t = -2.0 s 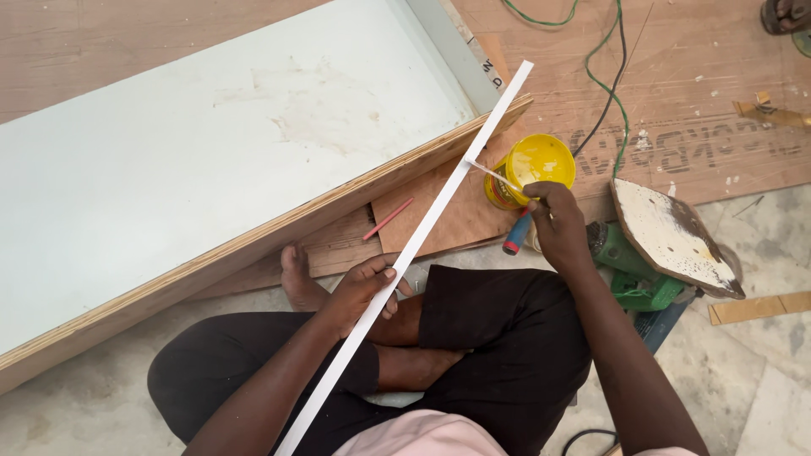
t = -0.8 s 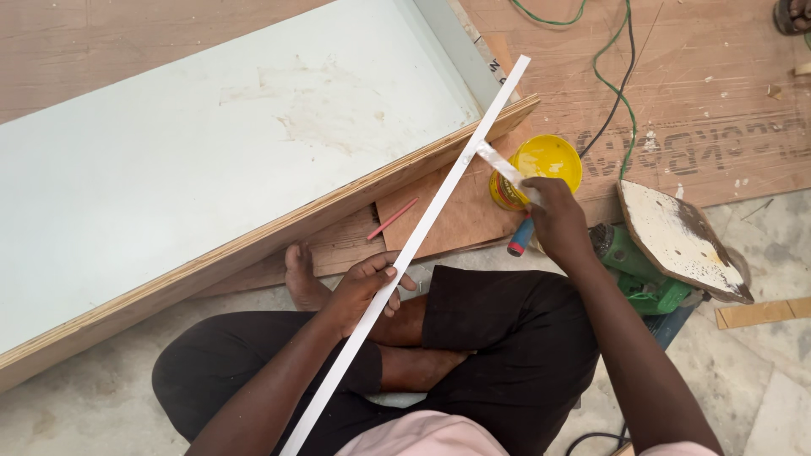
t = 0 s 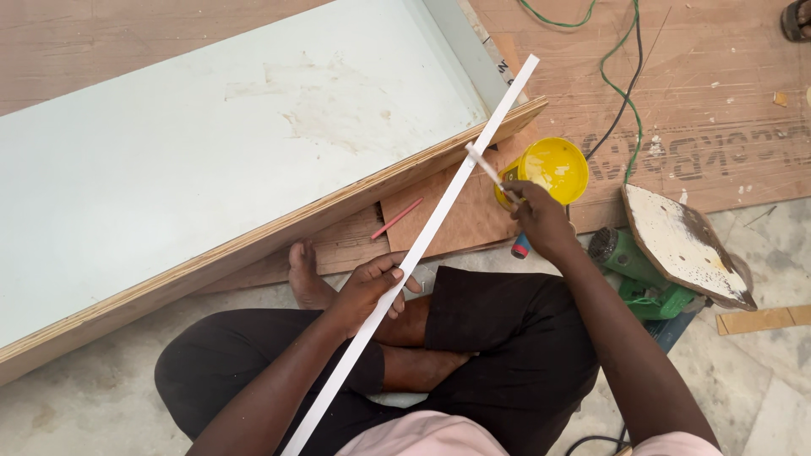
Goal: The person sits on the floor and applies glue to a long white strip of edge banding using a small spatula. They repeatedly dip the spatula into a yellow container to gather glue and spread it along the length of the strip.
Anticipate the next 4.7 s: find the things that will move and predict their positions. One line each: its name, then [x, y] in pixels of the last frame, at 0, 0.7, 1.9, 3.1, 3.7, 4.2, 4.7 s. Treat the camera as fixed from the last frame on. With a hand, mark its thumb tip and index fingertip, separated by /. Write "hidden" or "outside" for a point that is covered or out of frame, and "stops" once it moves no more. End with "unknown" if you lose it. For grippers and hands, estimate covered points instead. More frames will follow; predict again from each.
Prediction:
long white edge banding strip: [413, 256] [412, 257] [422, 252] [423, 251] [426, 241] [434, 228] [429, 232]
small white glue spatula: [494, 176] [482, 181] [495, 172] [495, 176] [568, 171] [549, 173] [572, 184]
left hand: [399, 270]/[413, 256] [401, 267]/[414, 253] [427, 236]/[439, 220] [426, 238]/[437, 222] stops
right hand: [519, 206]/[508, 186] [505, 208]/[497, 190] [510, 208]/[502, 176] [522, 207]/[507, 183] [593, 195]/[586, 176] [553, 172]/[553, 176] [595, 184]/[596, 184]

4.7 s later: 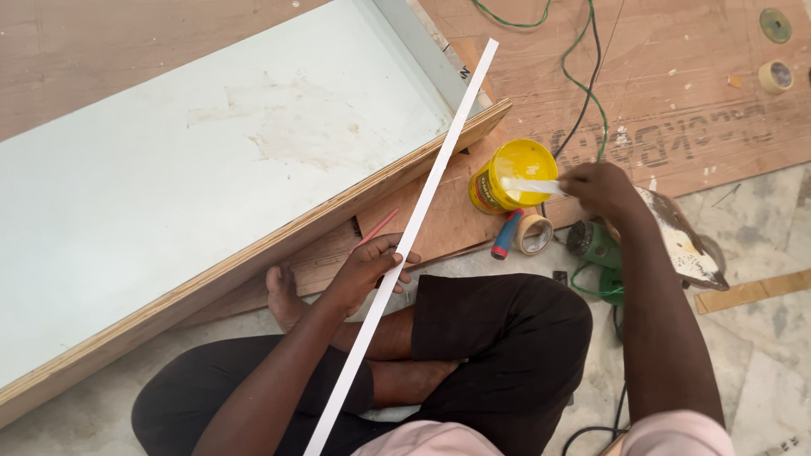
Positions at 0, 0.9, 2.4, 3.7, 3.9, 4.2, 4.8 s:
long white edge banding strip: [404, 246] [407, 247] [394, 268] [397, 268] [398, 270] stops
small white glue spatula: [542, 186] [534, 175] [445, 226] [440, 260] [442, 263] [448, 271] [471, 218]
left hand: [400, 253]/[409, 239] [401, 256]/[413, 242] [398, 253]/[410, 244] [401, 247]/[407, 248] [395, 258]/[406, 248] [395, 272]/[406, 262] [396, 282]/[408, 250]
right hand: [564, 185]/[565, 184] [538, 183]/[535, 182] [447, 248]/[449, 236] [466, 289]/[460, 273] [472, 292]/[464, 276] [477, 294]/[468, 279] [490, 243]/[486, 230]

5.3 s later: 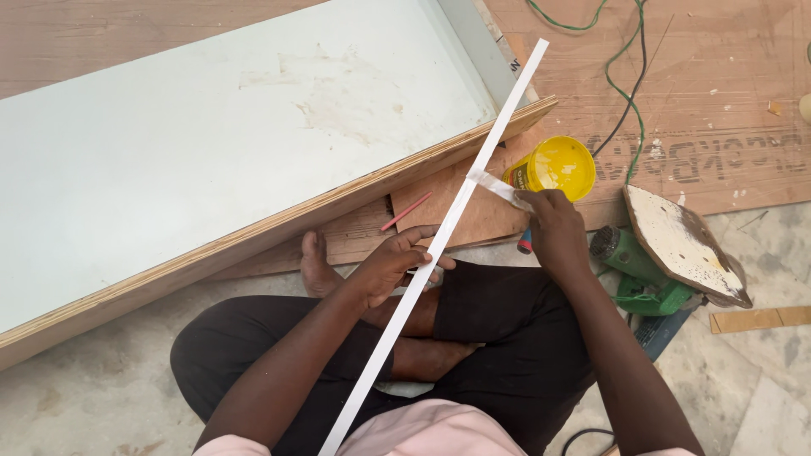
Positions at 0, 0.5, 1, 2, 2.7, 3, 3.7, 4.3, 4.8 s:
small white glue spatula: [506, 191] [524, 158] [514, 162] [509, 213] [512, 191] [476, 198] [475, 201] [487, 222] [477, 205]
right hand: [532, 218]/[520, 194] [547, 188]/[542, 166] [530, 184]/[525, 169] [535, 243]/[532, 217] [536, 212]/[530, 195] [510, 219]/[496, 202] [506, 225]/[497, 209] [509, 249]/[504, 229] [508, 230]/[496, 215]

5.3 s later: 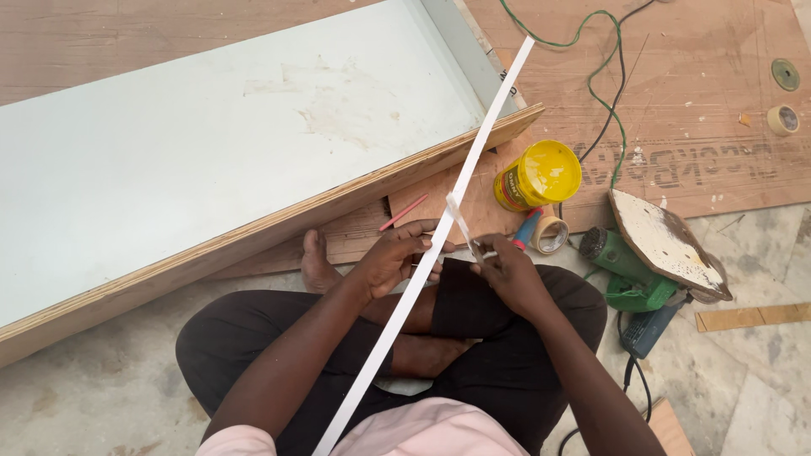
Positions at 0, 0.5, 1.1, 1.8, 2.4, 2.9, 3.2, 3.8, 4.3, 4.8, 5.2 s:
small white glue spatula: [465, 229] [502, 175] [471, 215] [477, 201] [489, 216] [471, 215] [463, 234] [473, 204] [462, 212] [481, 219] [460, 222]
right hand: [475, 270]/[480, 249] [526, 204]/[521, 185] [478, 254]/[481, 232] [505, 231]/[494, 208] [508, 262]/[507, 237] [487, 248]/[484, 224] [476, 269]/[476, 246] [497, 238]/[491, 214] [478, 250]/[476, 226] [502, 252]/[496, 230] [489, 253]/[480, 231]

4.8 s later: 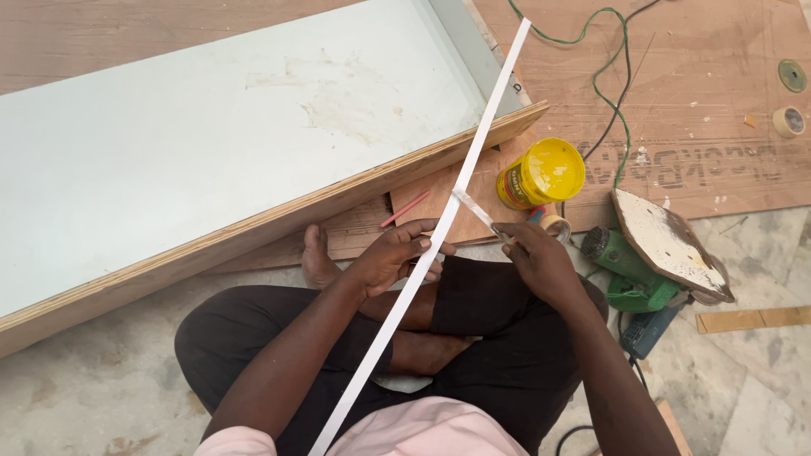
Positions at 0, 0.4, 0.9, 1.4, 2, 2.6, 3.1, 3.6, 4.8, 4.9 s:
long white edge banding strip: [438, 237] [438, 237] [435, 237] [435, 237] [436, 238] [437, 236] [430, 239] [428, 245] [426, 226] [425, 224]
small white glue spatula: [482, 214] [461, 217] [483, 210] [474, 202] [498, 172] [499, 164] [488, 197] [490, 172] [459, 181] [450, 183]
left hand: [430, 241]/[441, 223] [431, 240]/[443, 228] [427, 238]/[440, 224] [427, 238]/[439, 224] [427, 237]/[439, 225] [427, 238]/[440, 226] [422, 236]/[434, 225] [421, 244]/[434, 240] [419, 241]/[429, 236] [419, 238]/[431, 234]
right hand: [503, 247]/[497, 226] [490, 248]/[482, 226] [509, 238]/[498, 219] [512, 228]/[498, 210] [514, 201]/[511, 183] [515, 197]/[513, 178] [497, 239]/[498, 217] [480, 197]/[488, 175] [452, 212]/[464, 190] [446, 217]/[457, 196]

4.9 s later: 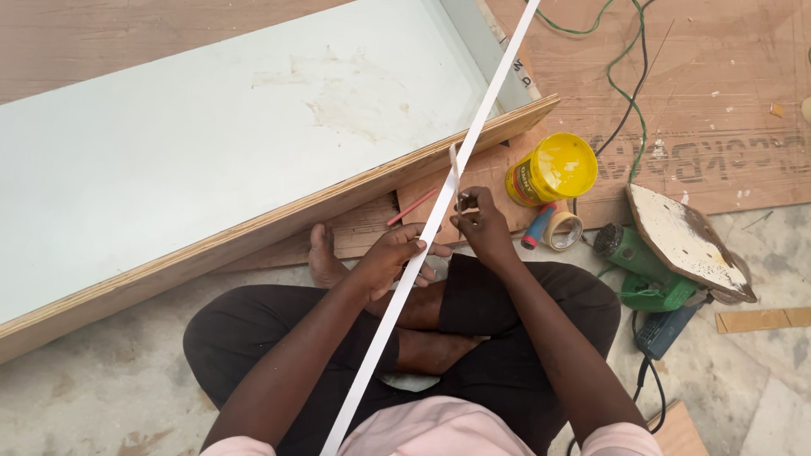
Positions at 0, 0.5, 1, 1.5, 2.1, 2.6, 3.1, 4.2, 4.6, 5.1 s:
long white edge banding strip: [432, 227] [431, 221] [445, 188] [448, 190] [446, 196] [446, 200] [441, 210] [432, 224] stops
small white glue spatula: [457, 184] [525, 201] [560, 167] [547, 180] [611, 190] [563, 174] [597, 187] [463, 220] [463, 233] [493, 193]
right hand: [454, 219]/[465, 197] [563, 227]/[559, 211] [570, 164]/[566, 165] [551, 181]/[542, 178] [638, 204]/[628, 201] [581, 174]/[581, 170] [623, 204]/[612, 197] [471, 252]/[470, 231] [484, 269]/[474, 246] [519, 226]/[513, 207]

